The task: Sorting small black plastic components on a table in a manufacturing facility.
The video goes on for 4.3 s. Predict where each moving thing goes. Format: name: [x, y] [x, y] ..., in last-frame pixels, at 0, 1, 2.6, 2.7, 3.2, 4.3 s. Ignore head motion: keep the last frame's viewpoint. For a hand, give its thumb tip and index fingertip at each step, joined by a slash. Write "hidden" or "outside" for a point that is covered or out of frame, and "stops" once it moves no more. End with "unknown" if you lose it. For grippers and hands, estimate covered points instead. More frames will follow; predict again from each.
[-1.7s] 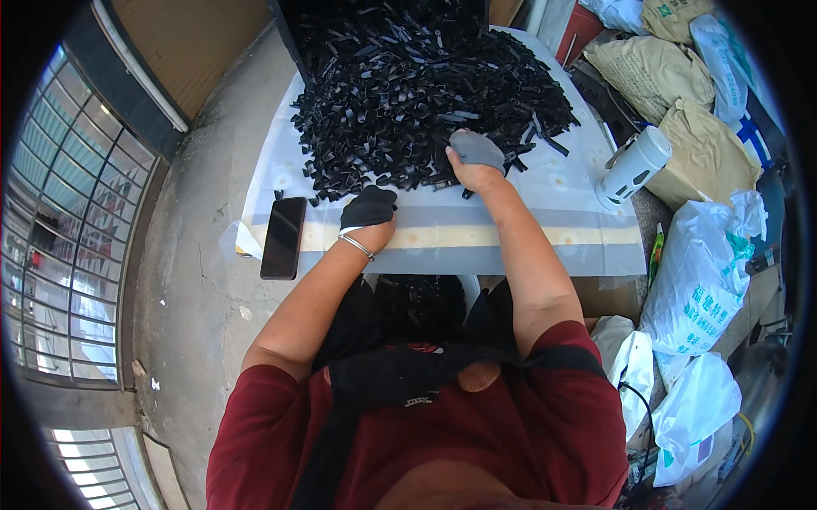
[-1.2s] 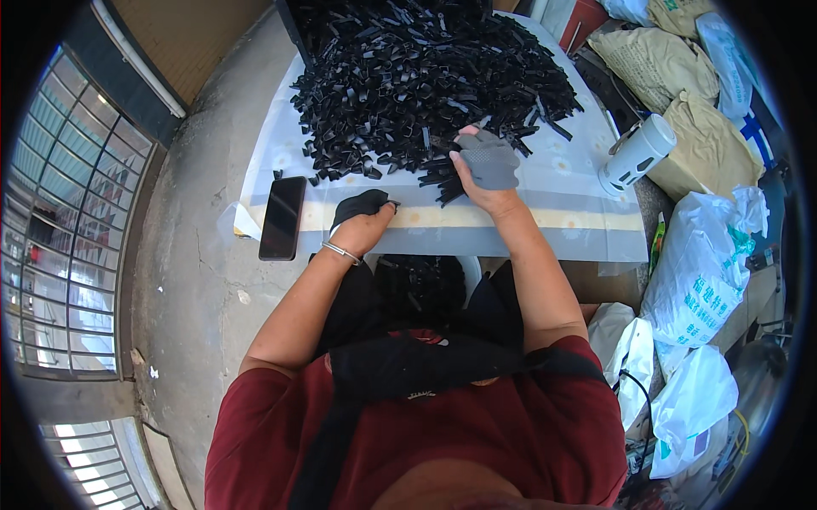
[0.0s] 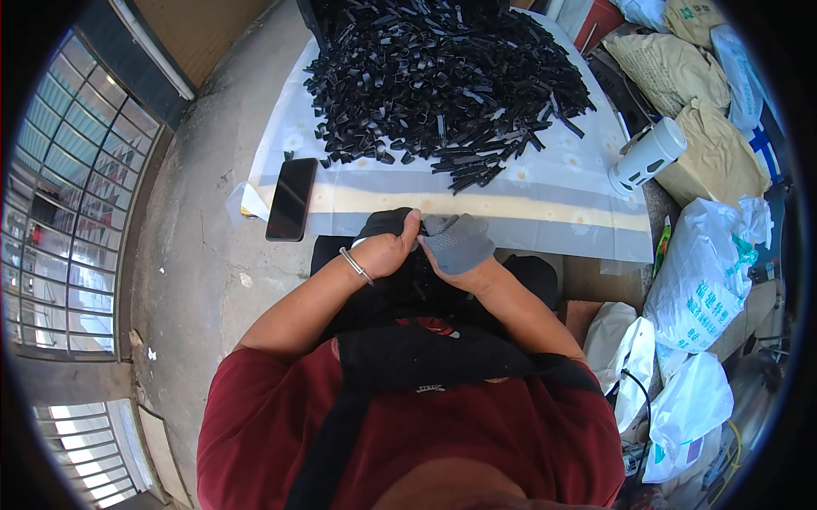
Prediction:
left hand: [416, 216]/[412, 225] [364, 152]/[363, 142] [411, 206]/[425, 208] [412, 211]/[426, 210] [417, 237]/[422, 237] [421, 218]/[418, 221]
right hand: [419, 240]/[423, 225] [481, 170]/[483, 156] [426, 224]/[429, 215] [427, 226]/[427, 212] [416, 255]/[415, 240] [418, 247]/[421, 232]

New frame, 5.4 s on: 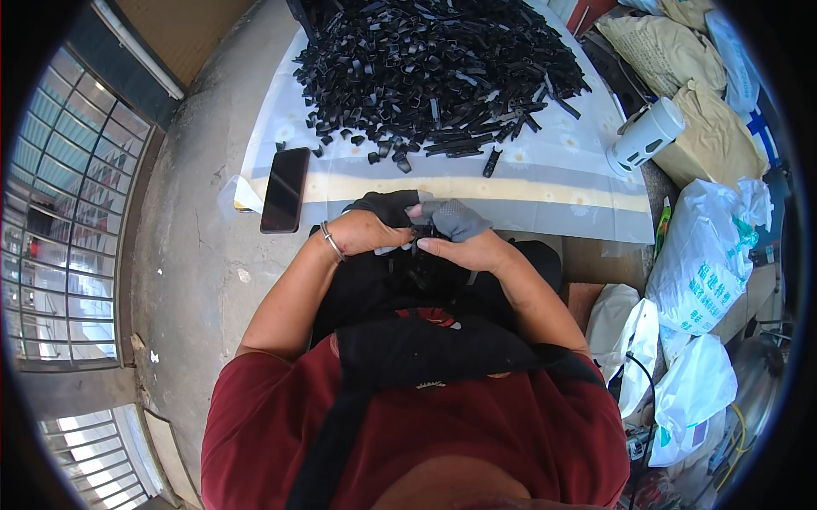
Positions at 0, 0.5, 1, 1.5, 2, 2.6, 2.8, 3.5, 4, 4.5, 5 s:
black plastic strip: [492, 163] [492, 163] [492, 163] [492, 163] [492, 163] [478, 169] [476, 165] [421, 222] [427, 216] [420, 232] hidden
black plastic strip: [425, 231] [420, 220] [419, 213] [429, 206] [419, 225] hidden hidden hidden hidden hidden hidden
black plastic strip: hidden hidden hidden hidden hidden hidden hidden hidden hidden [465, 153] [449, 163]
left hand: [417, 230]/[426, 201] [399, 233]/[416, 215] [409, 211]/[410, 208] [395, 198]/[402, 207] [412, 221]/[407, 211] [399, 173]/[397, 161] [395, 178]/[393, 163] [413, 223]/[423, 211] [402, 200]/[411, 216] [410, 227]/[409, 216] [398, 174]/[390, 162]
right hand: [422, 241]/[419, 217] [418, 231]/[419, 214] [415, 224]/[421, 213] [432, 223]/[433, 209] [421, 236]/[422, 222] [497, 171]/[492, 162] [484, 181]/[483, 173] [419, 239]/[417, 220] [439, 228]/[439, 210] [419, 241]/[423, 226] [462, 167]/[465, 156]

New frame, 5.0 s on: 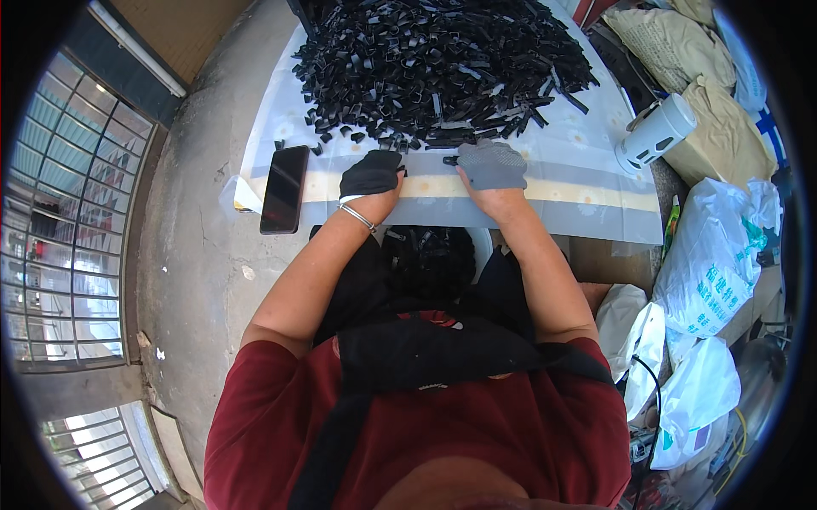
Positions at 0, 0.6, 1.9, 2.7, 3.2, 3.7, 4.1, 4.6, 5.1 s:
black plastic strip: [452, 161] [417, 230] hidden hidden hidden hidden hidden hidden hidden
black plastic strip: hidden hidden hidden [455, 175] [430, 194] [425, 209] [423, 232] hidden hidden
black plastic strip: hidden hidden hidden [440, 159] [440, 159] [440, 159] [440, 159] [428, 161] [457, 172]
left hand: [400, 172]/[392, 159] [426, 227]/[416, 219] [380, 158]/[371, 143] [378, 178]/[369, 169] [408, 202]/[410, 211] [400, 196]/[411, 209] [409, 216]/[409, 200] [401, 162]/[387, 149] [372, 174]/[370, 155]
right hand: [466, 164]/[469, 152] [422, 240]/[416, 220] [470, 142]/[469, 128] [477, 178]/[475, 173] [446, 210]/[435, 184] [428, 228]/[435, 214] [429, 233]/[431, 217] [429, 167]/[439, 162] [462, 181]/[464, 174]

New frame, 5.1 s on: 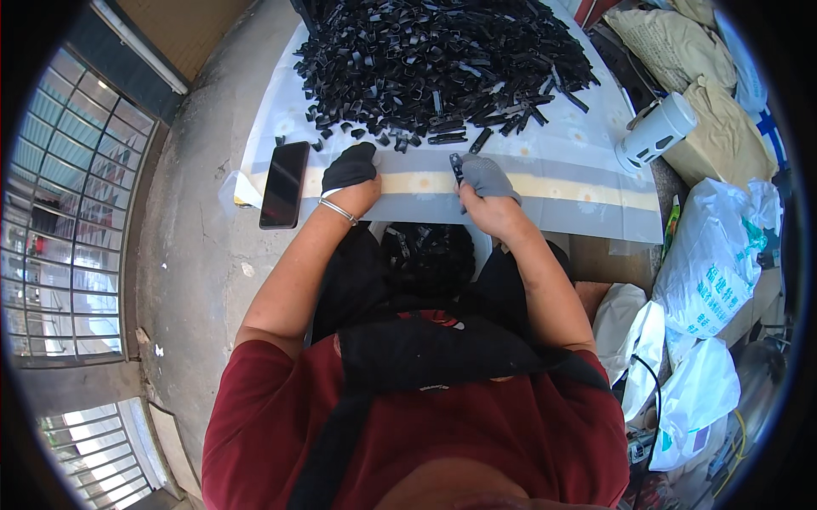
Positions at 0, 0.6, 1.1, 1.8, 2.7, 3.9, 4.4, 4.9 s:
black plastic strip: [457, 168] [420, 211] [422, 213] [427, 220] hidden hidden hidden hidden
black plastic strip: [447, 139] [447, 139] [447, 139] [447, 139] [437, 151] [422, 215] [424, 226] hidden
black plastic strip: [480, 140] [480, 140] [480, 140] [480, 140] [480, 140] [480, 140] [480, 140] [472, 158]
left hand: [372, 170]/[370, 151] [410, 218]/[400, 208] [397, 193]/[403, 207] [414, 194]/[415, 209] [401, 157]/[395, 146] [399, 193]/[403, 215] [410, 198]/[413, 202] [418, 174]/[419, 155]
right hand: [462, 178]/[465, 170] [418, 228]/[424, 210] [434, 226]/[439, 208] [434, 231]/[438, 226] [451, 163]/[452, 156] [434, 227]/[440, 220] [424, 236]/[428, 222] [485, 148]/[480, 134]

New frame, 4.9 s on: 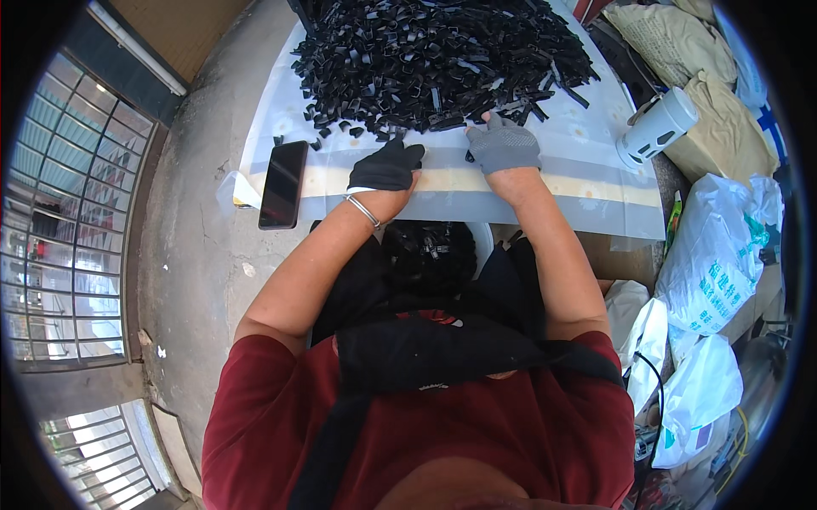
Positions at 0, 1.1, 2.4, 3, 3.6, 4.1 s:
black plastic strip: [470, 156] [426, 212] [416, 226] hidden hidden hidden
small black plastic clip: [416, 163] [421, 207] hidden hidden hidden hidden
left hand: [417, 172]/[417, 153] [412, 191]/[424, 206] [413, 208]/[412, 218] [398, 149]/[384, 137] [392, 151]/[392, 141] [417, 240]/[431, 210]
right hand: [483, 145]/[478, 131] [426, 220]/[431, 206] [422, 239]/[423, 226] [453, 157]/[451, 142] [468, 144]/[474, 128] [425, 244]/[421, 220]

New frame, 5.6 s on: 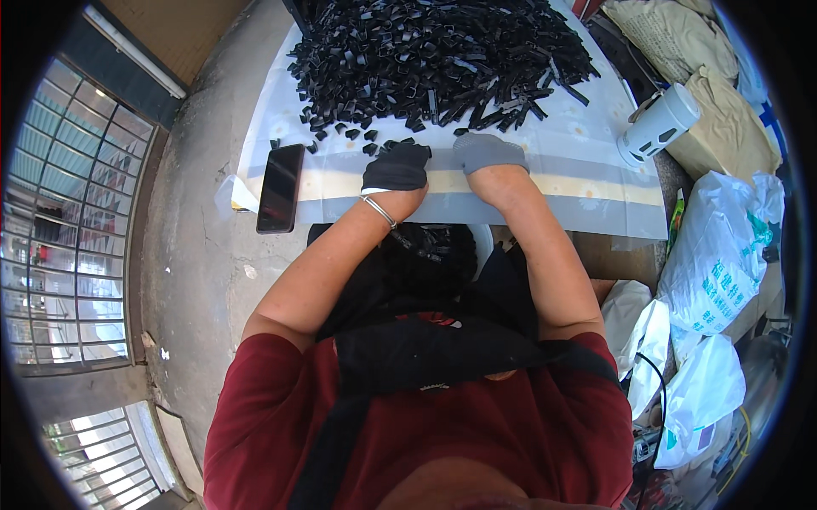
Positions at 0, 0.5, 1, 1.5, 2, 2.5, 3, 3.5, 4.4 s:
black plastic strip: hidden hidden hidden hidden hidden [492, 153] [481, 147] [448, 172] [437, 199]
left hand: [421, 169]/[421, 159] [416, 223]/[417, 188] [399, 190]/[413, 212] [413, 206]/[413, 211] [417, 198]/[402, 184] [416, 166]/[416, 153] [417, 162]/[420, 148] [425, 168]/[420, 161] [425, 199]/[429, 211]
right hand: [467, 155]/[466, 151] [427, 228]/[422, 204] [433, 220]/[441, 211] [420, 234]/[421, 218] [471, 107]/[484, 96] [501, 140]/[496, 128] [489, 159]/[492, 150] [456, 183]/[460, 170] [433, 211]/[442, 210]

